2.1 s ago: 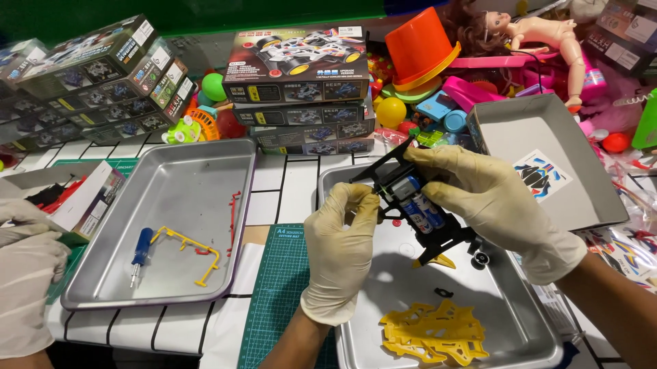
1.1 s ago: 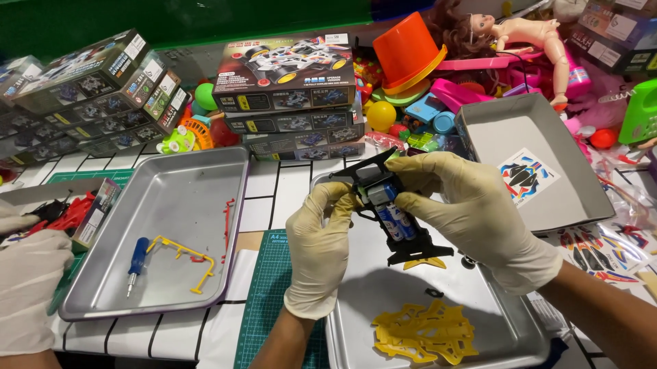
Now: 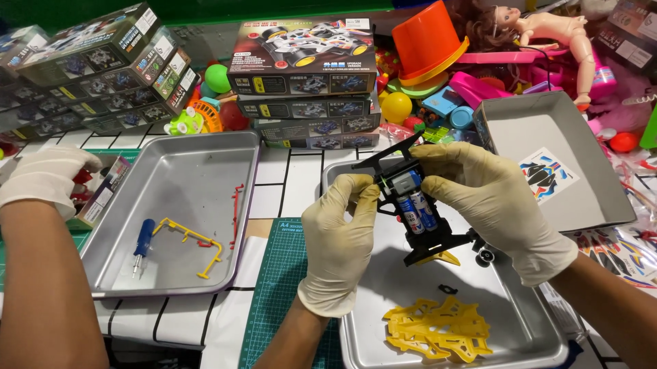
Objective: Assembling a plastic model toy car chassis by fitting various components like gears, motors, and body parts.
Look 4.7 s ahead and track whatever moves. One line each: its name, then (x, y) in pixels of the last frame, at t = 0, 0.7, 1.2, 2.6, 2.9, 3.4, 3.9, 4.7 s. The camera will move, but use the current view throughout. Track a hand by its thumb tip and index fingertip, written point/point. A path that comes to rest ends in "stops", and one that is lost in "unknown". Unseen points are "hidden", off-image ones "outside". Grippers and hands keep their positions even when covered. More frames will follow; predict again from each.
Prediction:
black toy car chassis with batteries: (413, 204) (419, 205) (415, 196) (392, 211) (380, 201) stops
left hand: (373, 188)/(371, 183) (380, 190)/(374, 181) (387, 190)/(383, 179) (408, 183)/(389, 170) (381, 178)/(372, 166) (405, 201)/(386, 176) (412, 198)/(388, 173) (411, 198)/(388, 175)
right hand: (424, 185)/(416, 153) (430, 181)/(421, 151) (428, 175)/(422, 143) (398, 190)/(397, 174) (388, 217)/(389, 200) (389, 213)/(392, 198) (383, 237)/(375, 204) (389, 226)/(387, 213)

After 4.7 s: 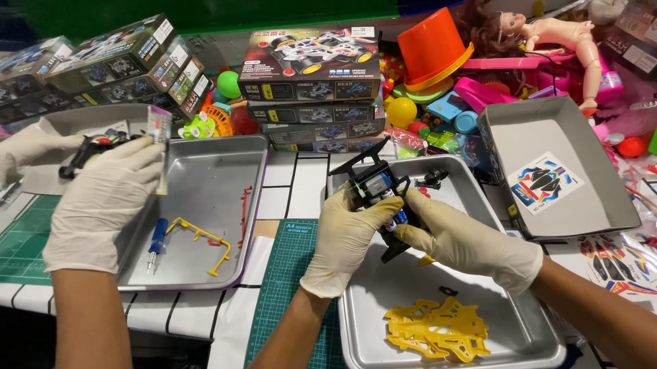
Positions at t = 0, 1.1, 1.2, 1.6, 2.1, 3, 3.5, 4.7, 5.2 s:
black toy car chassis with batteries: (384, 203) (377, 198) (365, 192) (365, 200) (377, 215) (380, 215) (385, 217) (392, 219) (392, 219)
small black toy wheel: hidden hidden (473, 239) (470, 232) (467, 224) (418, 180) (412, 186) (419, 185) (420, 185)
left hand: (412, 201)/(391, 179) (404, 195)/(382, 172) (388, 187)/(368, 166) (387, 192)/(371, 170) (400, 207)/(387, 189) (343, 171)/(377, 172) (355, 180)/(365, 175) (355, 191)/(366, 172) (361, 192)/(405, 175)
right hand: (391, 228)/(390, 215) (388, 233)/(382, 204) (407, 204)/(397, 185) (425, 199)/(413, 194) (466, 232)/(461, 225) (417, 191)/(409, 175) (416, 194)/(405, 174) (423, 191)/(421, 172) (425, 190)/(424, 172)

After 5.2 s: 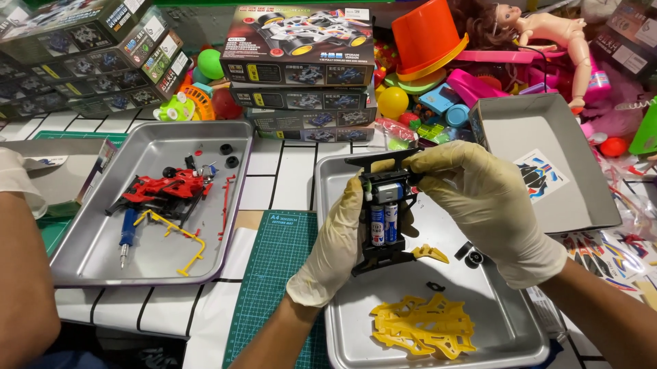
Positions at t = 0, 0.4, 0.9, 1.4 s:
black toy car chassis with batteries: (384, 214) (385, 217) (378, 212) (347, 196)
small black toy wheel: (415, 179) (415, 181) (405, 171) (361, 156)
left hand: (352, 185)/(398, 168) (354, 188)/(388, 175) (342, 177)/(386, 173) (317, 165)/(356, 151)
right hand: (419, 184)/(419, 166) (417, 188)/(418, 169) (417, 190)/(410, 153) (451, 255)/(464, 243)

